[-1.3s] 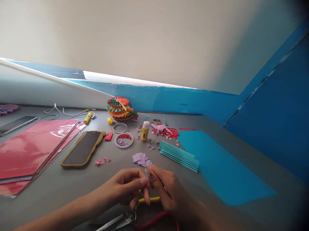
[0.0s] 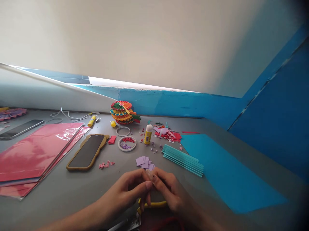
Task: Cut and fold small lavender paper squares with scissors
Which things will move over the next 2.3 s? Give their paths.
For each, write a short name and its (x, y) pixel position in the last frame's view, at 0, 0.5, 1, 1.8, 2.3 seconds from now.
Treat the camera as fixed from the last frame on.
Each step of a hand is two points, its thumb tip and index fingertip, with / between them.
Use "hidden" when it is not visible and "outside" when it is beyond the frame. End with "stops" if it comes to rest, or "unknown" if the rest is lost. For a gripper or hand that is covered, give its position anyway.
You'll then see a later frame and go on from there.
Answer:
small lavender paper square: (151, 178) (152, 178) (154, 183) (150, 178) (140, 158)
left hand: (155, 180)/(154, 191) (154, 178)/(151, 184) (154, 185)/(151, 195) (153, 184)/(154, 189) (141, 157)/(139, 161)
right hand: (153, 175)/(154, 191) (155, 174)/(156, 186) (155, 177)/(157, 189) (151, 174)/(153, 184) outside/(149, 220)

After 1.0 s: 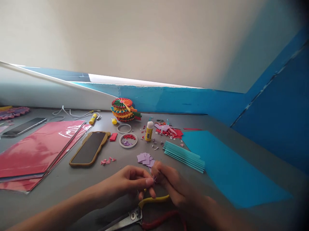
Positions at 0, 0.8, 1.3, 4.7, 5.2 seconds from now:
scissors with red and yellow handles: (136, 215) (136, 215) (136, 215) hidden (150, 173)
small lavender paper square: (154, 179) (151, 174) (141, 155) stops
left hand: (155, 180)/(152, 190) (154, 179)/(155, 184) (141, 153)/(140, 158) (142, 156)/(140, 167) (142, 155)/(139, 165)
right hand: (156, 173)/(158, 184) (152, 170)/(154, 180) outside/(151, 214) unknown

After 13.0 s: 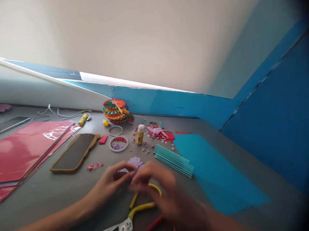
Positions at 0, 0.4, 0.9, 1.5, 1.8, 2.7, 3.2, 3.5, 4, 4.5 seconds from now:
small lavender paper square: (134, 173) (135, 176) (135, 178) (137, 176) (138, 178) (137, 179) (137, 182) (137, 182) (138, 179) (137, 179)
left hand: (134, 173)/(137, 171) (135, 169)/(140, 177) (137, 178)/(140, 183) (137, 175)/(141, 183) (139, 179)/(141, 187) stops
right hand: (140, 181)/(134, 175) (145, 177)/(136, 176) (147, 178)/(136, 175) (141, 172)/(140, 179) (141, 172)/(139, 179) (141, 173)/(139, 183) (139, 175)/(139, 184) (139, 176)/(139, 184) (142, 168)/(141, 178) (139, 177)/(138, 185)

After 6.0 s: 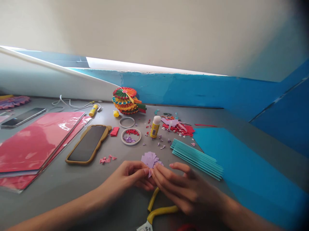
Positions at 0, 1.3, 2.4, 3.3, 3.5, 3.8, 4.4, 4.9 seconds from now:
small lavender paper square: (150, 172) (156, 179) (155, 183) (153, 175) (155, 173) (154, 174) (156, 197) (142, 154)
left hand: (154, 168)/(155, 179) (156, 181)/(161, 189) (156, 184)/(155, 196) (153, 172)/(153, 187) (153, 170)/(155, 184) (156, 175)/(154, 191) (158, 196)/(157, 214) (145, 154)/(142, 163)
right hand: (165, 188)/(153, 179) (161, 175)/(159, 186) (169, 183)/(155, 187) (171, 194)/(153, 182) (170, 169)/(157, 172) (159, 174)/(157, 185) (161, 198)/(155, 202) (173, 221)/(162, 203)

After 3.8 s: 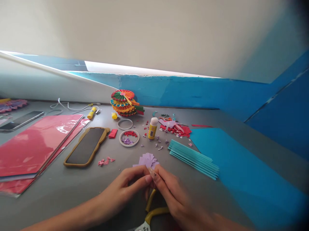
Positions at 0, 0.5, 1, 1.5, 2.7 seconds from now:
scissors with red and yellow handles: (146, 227) (146, 227) (146, 227) hidden (161, 169)
small lavender paper square: (151, 175) (153, 197) (140, 155) (134, 148) (140, 157)
left hand: (153, 175)/(151, 191) (155, 195)/(154, 213) (142, 155)/(140, 164) (138, 150)/(136, 158) (140, 160)/(141, 168)
right hand: (156, 174)/(154, 185) (157, 197)/(152, 202) (170, 220)/(159, 202) unknown

